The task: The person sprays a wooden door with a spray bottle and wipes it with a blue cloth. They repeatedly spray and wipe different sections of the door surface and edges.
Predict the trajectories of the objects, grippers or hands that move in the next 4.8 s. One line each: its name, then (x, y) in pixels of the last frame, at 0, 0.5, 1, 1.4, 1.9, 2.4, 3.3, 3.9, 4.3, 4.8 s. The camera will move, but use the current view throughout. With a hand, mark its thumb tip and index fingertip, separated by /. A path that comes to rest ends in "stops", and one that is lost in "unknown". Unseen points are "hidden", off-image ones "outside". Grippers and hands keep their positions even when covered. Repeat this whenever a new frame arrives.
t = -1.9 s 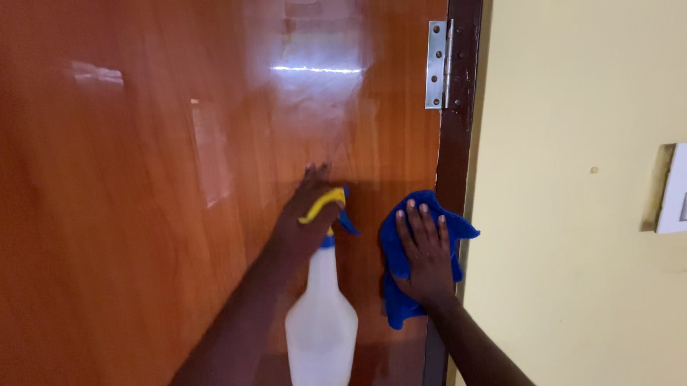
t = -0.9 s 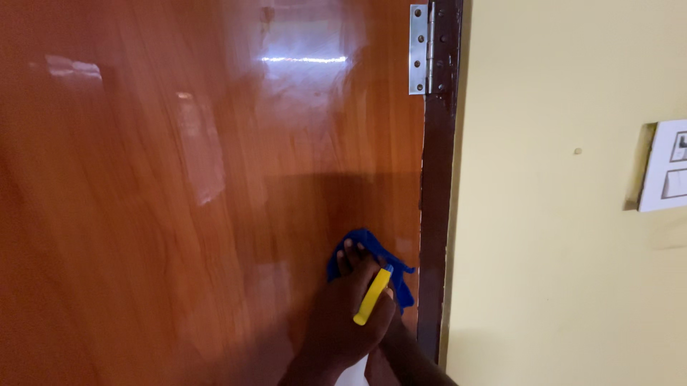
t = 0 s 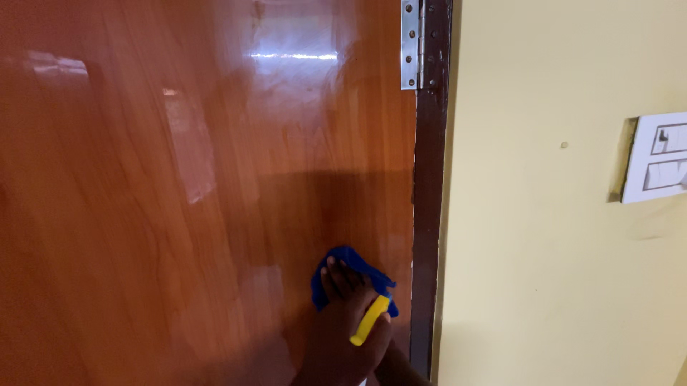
white spray bottle with yellow and blue trigger: (368, 377) (305, 339) (304, 329) (306, 327) (305, 323) (304, 324) (298, 330) (286, 332) (288, 333) (284, 337)
blue cloth: (349, 284) (355, 295) (361, 299) (381, 253) (411, 248) (409, 288) (363, 259) (405, 307) (396, 261) (362, 295)
left hand: (384, 319)/(382, 289) (323, 261)/(325, 247) (309, 250)/(316, 243) (309, 247)/(315, 243) (310, 255)/(317, 248) (311, 255)/(318, 249) (304, 253)/(317, 250) (302, 254)/(320, 247) stops
right hand: (325, 303)/(330, 271) (329, 307)/(326, 275) (344, 315)/(335, 274) (362, 271)/(359, 217) (384, 247)/(415, 204) (384, 289)/(414, 248) (334, 269)/(347, 218) (385, 316)/(392, 270) (362, 265)/(387, 218) (338, 307)/(340, 262)

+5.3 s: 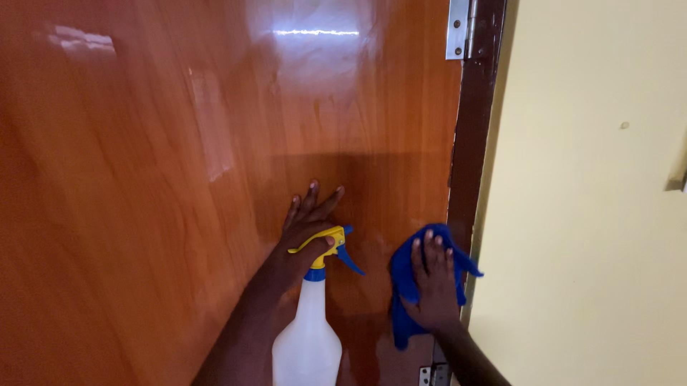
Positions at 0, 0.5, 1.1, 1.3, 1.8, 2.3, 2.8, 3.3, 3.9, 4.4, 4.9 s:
white spray bottle with yellow and blue trigger: (309, 321) (311, 324) (302, 366) (289, 381) (235, 381) (226, 377) (222, 380) outside (218, 380) (210, 383) outside
blue cloth: (430, 281) (394, 257) (392, 260) (392, 261) (390, 262) (348, 255) (318, 285) (349, 282) (296, 261) (283, 285) (281, 280)
left hand: (330, 241)/(347, 236) (329, 243)/(346, 232) (300, 288)/(305, 280) (286, 307)/(292, 299) (232, 308)/(236, 293) (214, 295)/(207, 261) (220, 301)/(214, 267) (218, 306)/(224, 281) (217, 298)/(219, 267) (201, 298)/(208, 273) (143, 309)/(157, 303)
right hand: (399, 285)/(419, 240) (361, 265)/(376, 215) (359, 264)/(374, 219) (357, 266)/(374, 220) (354, 267)/(374, 222) (314, 264)/(329, 213) (296, 298)/(287, 254) (322, 296)/(327, 244) (270, 279)/(267, 222) (252, 295)/(243, 258) (259, 299)/(243, 254)

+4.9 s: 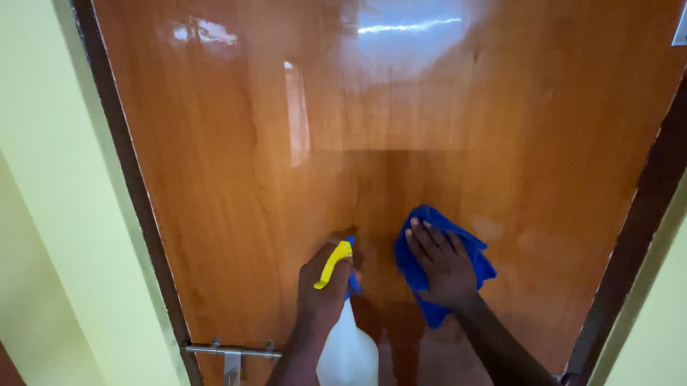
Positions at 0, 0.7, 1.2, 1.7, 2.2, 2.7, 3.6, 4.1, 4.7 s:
white spray bottle with yellow and blue trigger: (346, 329) (268, 338) (260, 331) (252, 328) (257, 328) (251, 331) stops
blue cloth: (441, 262) (429, 271) (423, 273) (398, 252) (345, 246) (373, 290) (317, 238) (359, 292) (347, 201)
left hand: (344, 259)/(352, 257) (283, 270)/(292, 269) (278, 270)/(283, 259) (270, 263)/(280, 257) (265, 261)/(266, 230) (264, 263)/(269, 236) (261, 262)/(265, 232) (257, 262)/(263, 232) (262, 264)/(270, 240)
right hand: (414, 275)/(410, 231) (402, 274)/(409, 234) (395, 272)/(407, 235) (365, 252)/(392, 211) (319, 252)/(325, 210) (351, 304)/(351, 257) (289, 249)/(290, 203) (344, 318)/(331, 262) (318, 209)/(321, 160)

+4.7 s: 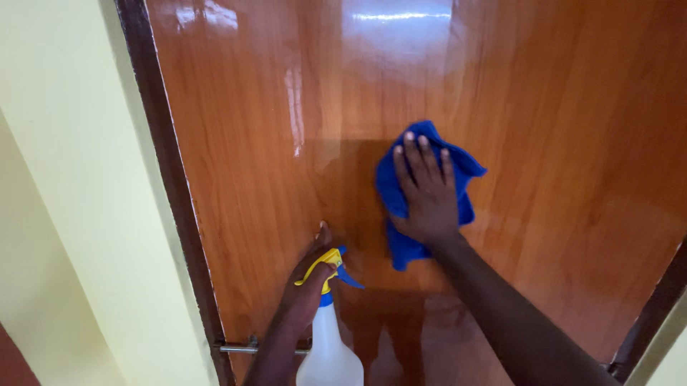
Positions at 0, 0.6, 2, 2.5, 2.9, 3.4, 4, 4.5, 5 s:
white spray bottle with yellow and blue trigger: (326, 339) (318, 339) (290, 333) (262, 336) (260, 341) (252, 343) (244, 349) (244, 350) (254, 347)
blue cloth: (426, 191) (379, 255) (416, 212) (410, 215) (365, 218) (333, 260) (393, 257) (366, 180) (308, 212)
left hand: (328, 265)/(327, 237) (317, 267)/(320, 232) (279, 262)/(287, 260) (255, 276)/(262, 259) (251, 277)/(251, 248) (247, 275)/(249, 244) (245, 277)/(247, 245) (243, 277)/(245, 242) (251, 277)/(248, 244)
right hand: (389, 201)/(397, 147) (362, 275)/(338, 234) (381, 220)/(385, 172) (375, 225)/(383, 174) (338, 235)/(338, 177) (313, 278)/(292, 234) (374, 273)/(361, 227) (332, 183)/(341, 129) (294, 246)/(266, 186)

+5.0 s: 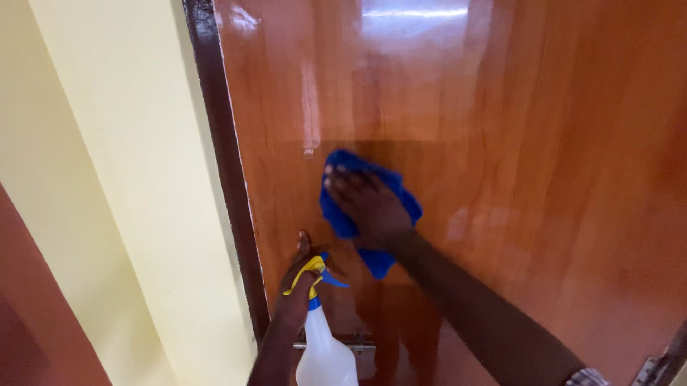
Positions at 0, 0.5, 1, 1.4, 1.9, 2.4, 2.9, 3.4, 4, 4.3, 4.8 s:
white spray bottle with yellow and blue trigger: (320, 339) (324, 336) (325, 336) (317, 336) (305, 331) (299, 333) (295, 330) (287, 338) (263, 324) (258, 320) (269, 339)
blue cloth: (368, 208) (369, 259) (371, 258) (367, 258) (359, 269) (394, 280) (367, 194) (321, 227) (335, 287) (335, 293) (329, 279)
left hand: (313, 272)/(305, 240) (316, 276)/(311, 243) (314, 275)/(308, 243) (311, 274)/(314, 249) (305, 272)/(308, 245) (300, 275)/(313, 271) (299, 275)/(300, 243) (283, 279)/(292, 278) (250, 264)/(262, 257) (243, 263)/(257, 259) (250, 284)/(258, 262)
right hand: (354, 241)/(328, 183) (347, 272)/(329, 242) (345, 271)/(331, 239) (340, 274)/(329, 242) (341, 282)/(324, 253) (376, 307)/(359, 254) (339, 208)/(341, 154) (296, 242)/(278, 201) (319, 309)/(299, 275) (317, 313)/(296, 277) (321, 299)/(289, 261)

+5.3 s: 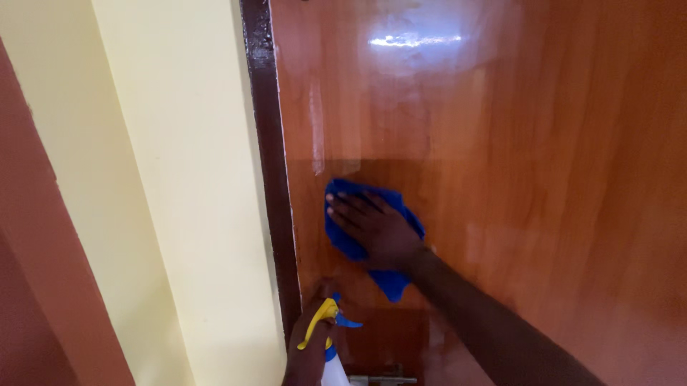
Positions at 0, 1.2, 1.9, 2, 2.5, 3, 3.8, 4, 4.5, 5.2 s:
white spray bottle with yellow and blue trigger: (334, 375) (342, 361) (343, 363) (343, 360) (313, 332) (270, 278) (230, 217) (220, 182) (218, 173) (227, 176)
blue cloth: (372, 232) (377, 266) (356, 157) (371, 142) (382, 131) (377, 131) (373, 135) (372, 135) (372, 135) (335, 115)
left hand: (326, 322)/(330, 299) (344, 318)/(351, 305) (347, 324)/(353, 312) (345, 323)/(351, 310) (309, 286)/(316, 268) (262, 215)/(271, 215) (216, 117)/(228, 128) (203, 74)/(215, 93) (217, 47)/(227, 69) (233, 50)/(244, 73)
right hand: (356, 261)/(331, 210) (354, 279)/(336, 240) (327, 184)/(305, 130) (346, 174)/(323, 114) (355, 154)/(336, 99) (347, 152)/(335, 96) (339, 147)/(331, 96) (342, 149)/(330, 97) (340, 149)/(330, 96) (306, 138)/(287, 68)

